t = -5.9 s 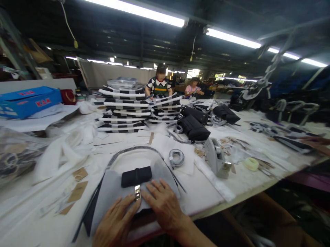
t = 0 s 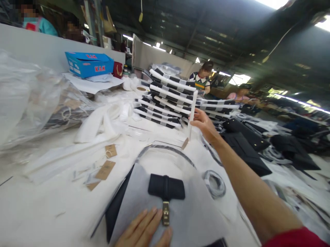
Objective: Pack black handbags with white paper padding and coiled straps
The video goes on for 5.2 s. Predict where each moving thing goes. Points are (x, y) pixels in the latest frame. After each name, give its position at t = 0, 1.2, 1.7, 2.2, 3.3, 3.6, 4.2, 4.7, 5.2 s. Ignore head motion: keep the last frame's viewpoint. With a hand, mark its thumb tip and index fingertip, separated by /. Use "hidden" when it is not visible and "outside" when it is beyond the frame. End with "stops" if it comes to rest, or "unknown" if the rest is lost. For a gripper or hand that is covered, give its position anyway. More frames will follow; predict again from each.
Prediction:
black handbag with wrapped handle: (164, 204) (164, 204) (164, 204) (164, 204) (165, 212) (165, 214) stops
white foam pad: (193, 113) (163, 218) (164, 222) (164, 217) (169, 221) (168, 222) (166, 220) (166, 215) (169, 224)
left hand: (158, 244)/(172, 231) outside outside outside/(170, 223) outside/(157, 245) outside/(160, 238) (148, 243)/(164, 222) (157, 240)/(163, 217) outside/(167, 233)
right hand: (191, 124)/(191, 110) (168, 239)/(158, 216) (171, 243)/(158, 222) (178, 241)/(171, 210) outside/(163, 227) outside/(165, 230) outside/(164, 224) outside/(165, 221) (164, 246)/(166, 220)

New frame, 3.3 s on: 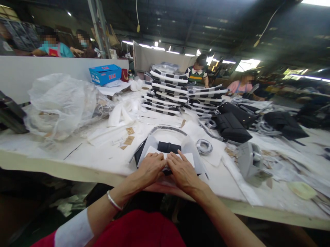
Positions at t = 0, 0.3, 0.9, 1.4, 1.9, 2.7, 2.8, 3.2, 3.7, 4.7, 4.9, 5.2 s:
white foam pad: (169, 158) (169, 159) (168, 159) (168, 158) (169, 159) (169, 156) (168, 156) (170, 158) (169, 160) (169, 152) (169, 151) (167, 150)
left hand: (163, 173)/(163, 168) (161, 172)/(164, 165) (158, 169)/(167, 160) (164, 170)/(167, 161) (160, 170)/(168, 162) (151, 137)/(155, 131) (151, 137)/(156, 131) (152, 138)/(156, 130) (166, 171)/(171, 161) (157, 162)/(169, 158) (156, 160)/(169, 155) (160, 155)/(168, 149)
right hand: (171, 171)/(166, 161) (173, 172)/(167, 162) (174, 170)/(166, 159) (168, 171)/(167, 158) (168, 172)/(167, 157) (169, 174)/(167, 156) (171, 172)/(167, 156) (173, 167)/(166, 158) (172, 169)/(165, 160) (168, 167)/(169, 153) (172, 160)/(170, 151) (173, 159)/(170, 153)

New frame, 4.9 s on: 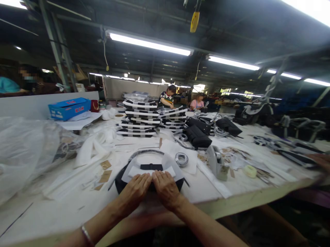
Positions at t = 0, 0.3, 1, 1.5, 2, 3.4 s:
white foam pad: (152, 174) (149, 173) (148, 177) (148, 175) (148, 176) (147, 179)
left hand: (140, 188)/(151, 178) (143, 182)/(150, 173) (141, 185)/(149, 177) (142, 186)/(150, 178) (136, 190)/(150, 178) (146, 191)/(154, 180)
right hand: (156, 183)/(152, 174) (156, 181)/(152, 176) (154, 182)/(152, 180) (153, 188)/(152, 178) (202, 184)/(199, 181) (153, 187)/(152, 183)

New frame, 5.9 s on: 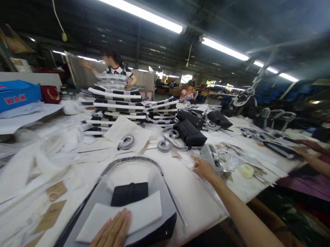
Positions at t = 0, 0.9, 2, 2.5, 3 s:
white foam pad: hidden (122, 222) (123, 220) (129, 220) (123, 221)
right hand: (196, 170)/(194, 169) (196, 163)/(192, 159) (198, 168)/(197, 169) unknown

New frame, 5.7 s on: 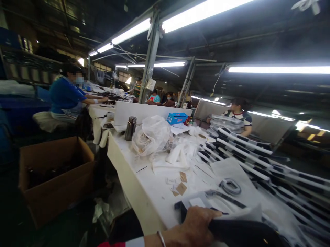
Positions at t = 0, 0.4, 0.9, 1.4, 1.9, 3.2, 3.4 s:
black handbag with wrapped handle: (237, 226) (233, 225) (234, 214) (256, 242) outside outside outside
white foam pad: (199, 204) (204, 205) (210, 205) (217, 205) outside outside outside
left hand: (226, 241)/(222, 231) (218, 227)/(224, 213) (218, 218)/(217, 212) (227, 231)/(238, 221) outside outside outside

